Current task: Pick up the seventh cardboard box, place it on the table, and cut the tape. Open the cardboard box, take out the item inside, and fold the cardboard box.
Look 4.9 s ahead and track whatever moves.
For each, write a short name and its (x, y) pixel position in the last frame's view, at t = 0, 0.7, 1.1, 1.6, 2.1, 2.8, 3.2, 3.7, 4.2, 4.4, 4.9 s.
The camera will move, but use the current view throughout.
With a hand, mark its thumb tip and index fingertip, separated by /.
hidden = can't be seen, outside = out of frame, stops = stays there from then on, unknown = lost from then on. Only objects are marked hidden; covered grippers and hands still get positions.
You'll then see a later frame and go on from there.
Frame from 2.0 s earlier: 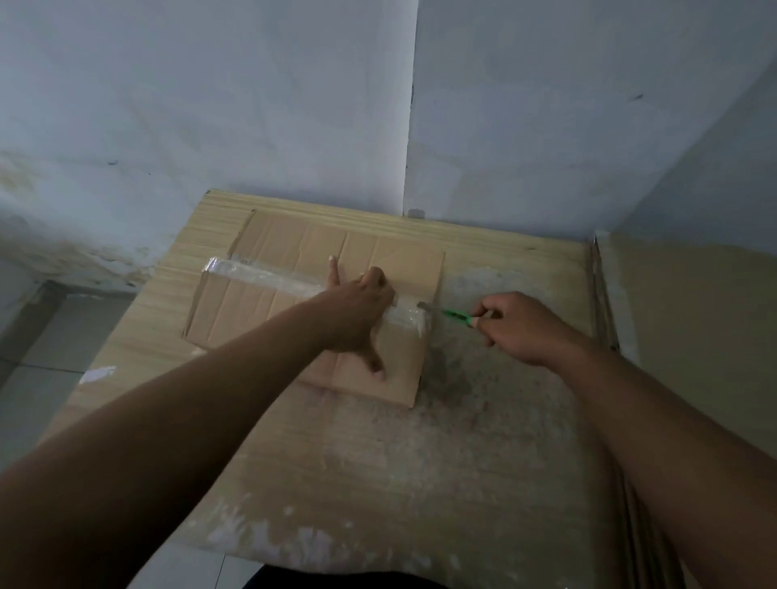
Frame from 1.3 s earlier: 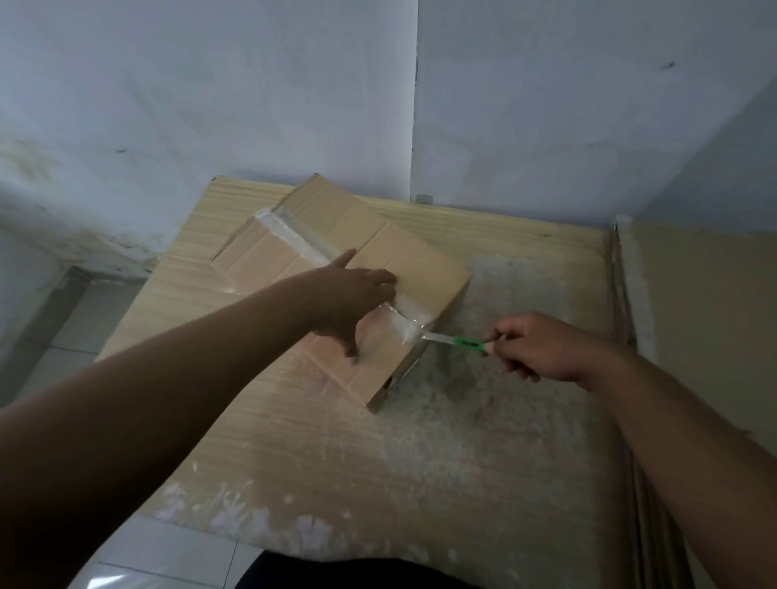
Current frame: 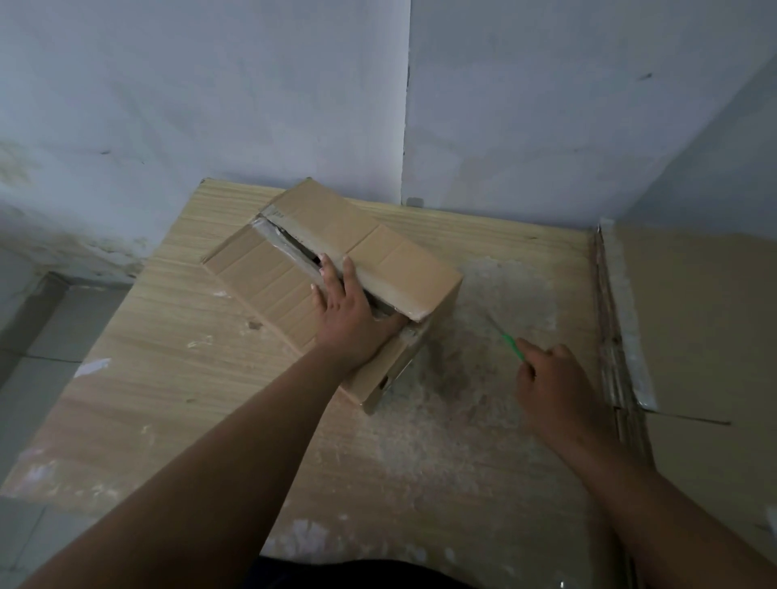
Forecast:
taped cardboard box with red-and-white printed interior: (336, 284) (334, 321) (315, 316) (250, 296) (188, 300) (172, 297) (199, 283) (201, 280) (192, 285) (227, 286) (250, 291)
green utility knife: (514, 346) (494, 380) stops
left hand: (411, 309)/(344, 256) (366, 405)/(361, 294) (271, 371)/(289, 320) (184, 368)/(204, 319) (166, 265)/(211, 274) (137, 292)/(137, 325) (218, 214)/(231, 225) (206, 165)/(206, 183) (196, 123)/(239, 174) (202, 131)/(238, 186) (207, 137)/(243, 199)
right hand: (525, 364)/(517, 336) (391, 399)/(416, 335) (393, 373)/(408, 353) (225, 306)/(250, 297) (160, 277)/(154, 260) (134, 254)/(159, 245) (157, 273)/(134, 269) (146, 262)/(113, 261) (111, 277)/(145, 273) (176, 334)/(216, 289) (367, 317)/(351, 299)

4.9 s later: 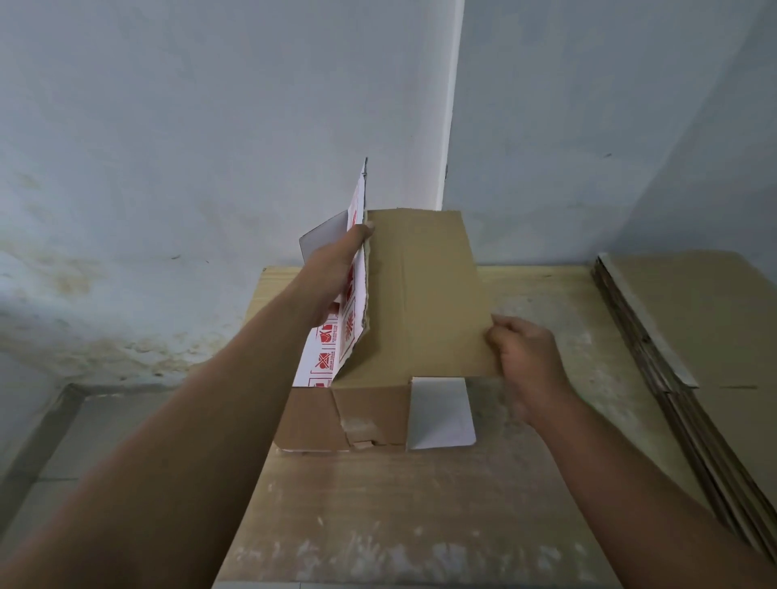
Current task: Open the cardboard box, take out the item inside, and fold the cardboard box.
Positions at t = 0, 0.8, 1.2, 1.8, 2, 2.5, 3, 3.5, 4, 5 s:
taped cardboard box with red-and-white printed interior: (395, 328) (363, 325) (365, 327) (376, 337) (380, 362) (382, 378) stops
left hand: (369, 222)/(378, 263) (350, 210)/(359, 258) (364, 246)/(366, 260) (361, 228)/(364, 258) (356, 302)/(341, 289) (341, 367)/(293, 335) (346, 378)/(307, 353) (357, 426)/(324, 387) (364, 459)/(337, 409) (359, 385)/(337, 357)
right hand: (487, 333)/(473, 321) (382, 280)/(382, 260) (402, 288)/(384, 307) (448, 332)/(456, 340) (445, 344)/(453, 358) (456, 370)/(459, 378) (440, 385)/(453, 371) (422, 402)/(445, 372) (392, 469)/(419, 428) (411, 372)/(432, 346)

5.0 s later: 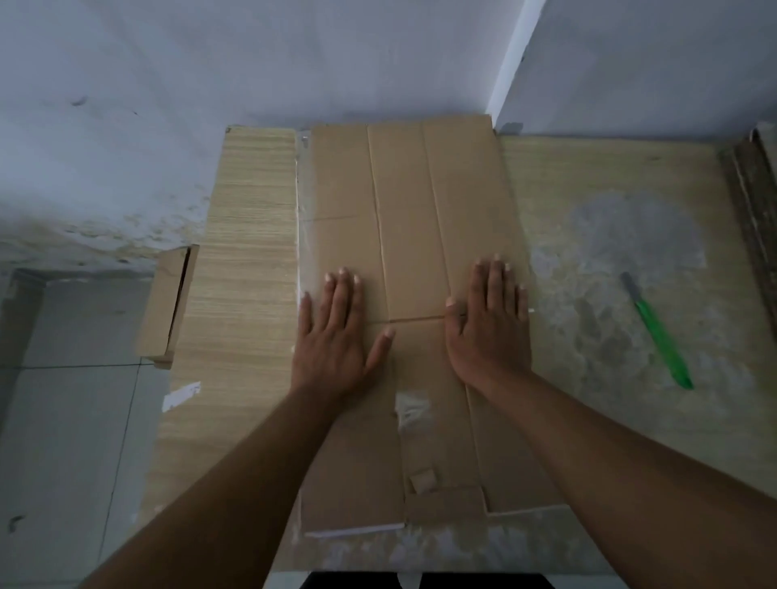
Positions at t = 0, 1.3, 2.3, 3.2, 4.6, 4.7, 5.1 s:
taped cardboard box with red-and-white printed interior: (415, 316) (419, 314) (414, 319) (633, 341) outside outside outside
left hand: (390, 327)/(353, 279) (387, 253)/(342, 209) (336, 333)/(304, 301) (594, 318)/(584, 288) outside outside/(741, 293) (484, 330)/(458, 316)
right hand: (457, 303)/(487, 265) (365, 147)/(357, 125) (497, 320)/(536, 298) outside outside outside (553, 324)/(558, 317)

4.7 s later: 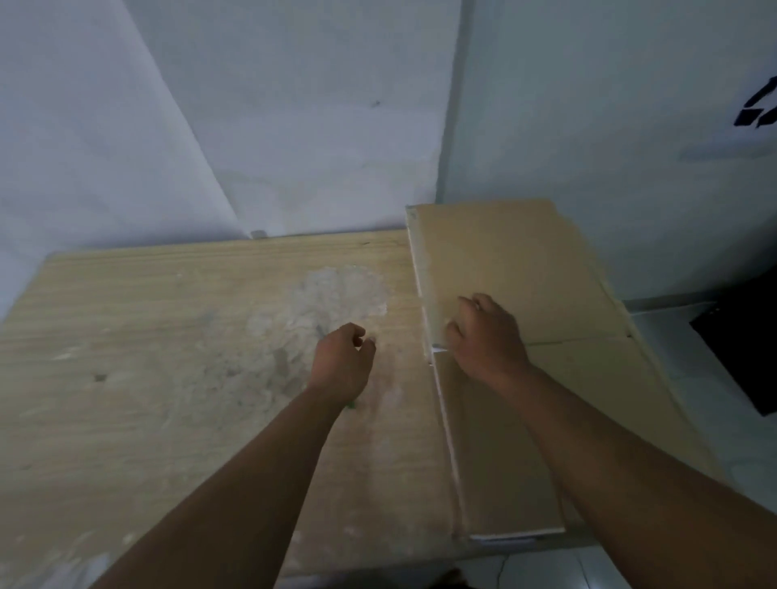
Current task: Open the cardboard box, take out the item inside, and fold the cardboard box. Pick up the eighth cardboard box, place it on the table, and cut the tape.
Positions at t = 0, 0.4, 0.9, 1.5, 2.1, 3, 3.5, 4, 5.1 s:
water-stained cardboard box: (30, 406) (30, 406) (30, 406) (30, 406) (30, 406) (25, 416) outside outside (53, 370)
left hand: (369, 334)/(359, 329) (138, 375)/(142, 370) outside outside outside (21, 466)/outside outside outside (3, 453)/(34, 396)
right hand: (453, 323)/(462, 312) (189, 365)/(226, 362) outside outside (3, 458)/(26, 439) (64, 454)/(53, 427) outside outside (118, 460)/(139, 405)

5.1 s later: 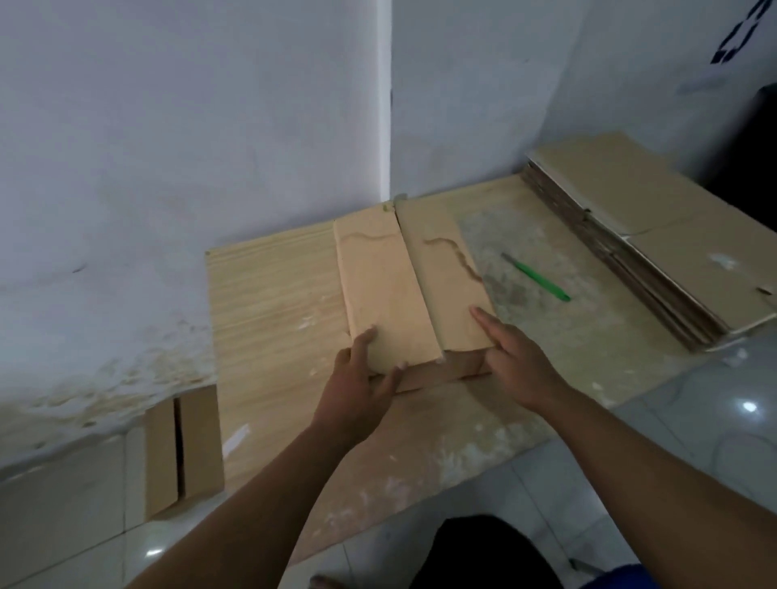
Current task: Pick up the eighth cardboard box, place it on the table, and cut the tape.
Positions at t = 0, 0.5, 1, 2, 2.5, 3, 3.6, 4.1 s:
green utility knife: (538, 278) (538, 278) (538, 278) (538, 278) (538, 278) (538, 278) (502, 257) (392, 249)
water-stained cardboard box: (413, 291) (443, 272) (458, 250) (376, 282) (384, 296) (384, 294) (412, 303) (400, 318)
left hand: (403, 365)/(376, 329) (441, 306)/(398, 292) (475, 280)/(417, 296) (313, 317)/(341, 335) (352, 330)/(334, 338) (420, 307)/(377, 284) (442, 307)/(390, 294) (369, 266)/(345, 252)
right hand: (487, 350)/(472, 311) (514, 275)/(504, 285) (535, 231)/(513, 230) (396, 307)/(391, 296) (414, 326)/(407, 311) (515, 280)/(512, 287) (509, 272)/(509, 266) (395, 253)/(387, 244)

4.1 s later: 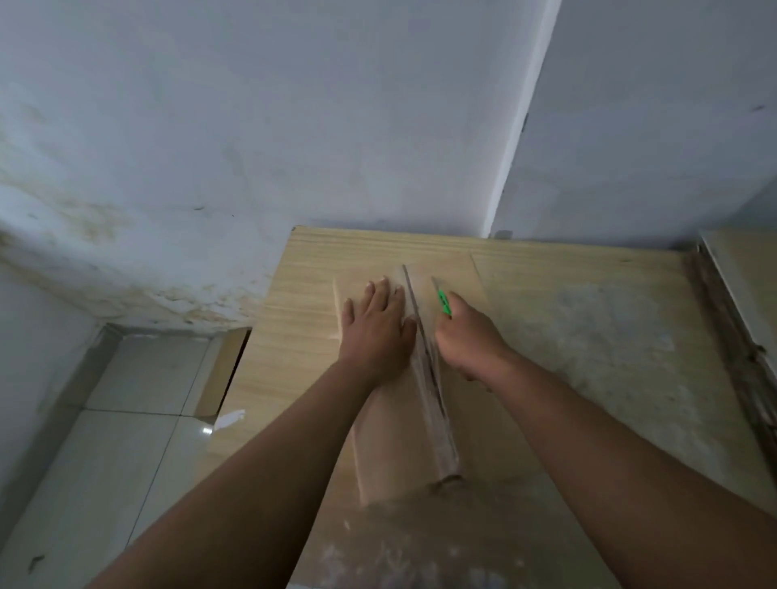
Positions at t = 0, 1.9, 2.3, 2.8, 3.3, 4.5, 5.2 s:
green utility knife: (444, 302) (417, 318) (437, 347) (479, 403) (477, 411) (490, 409) (504, 381)
water-stained cardboard box: (427, 376) (420, 371) (423, 327) (432, 318) (432, 320) (432, 315) (426, 312)
left hand: (411, 312)/(398, 284) (436, 500)/(414, 365) (438, 425)/(417, 319) (443, 408)/(448, 315) (430, 407)/(464, 327) (429, 412)/(462, 317) (454, 359)/(443, 314)
right hand: (442, 311)/(445, 293) (428, 343)/(424, 357) (456, 377)/(461, 400) (495, 439)/(491, 455) (485, 442)/(477, 443) (503, 413)/(518, 447) (510, 390)/(512, 426)

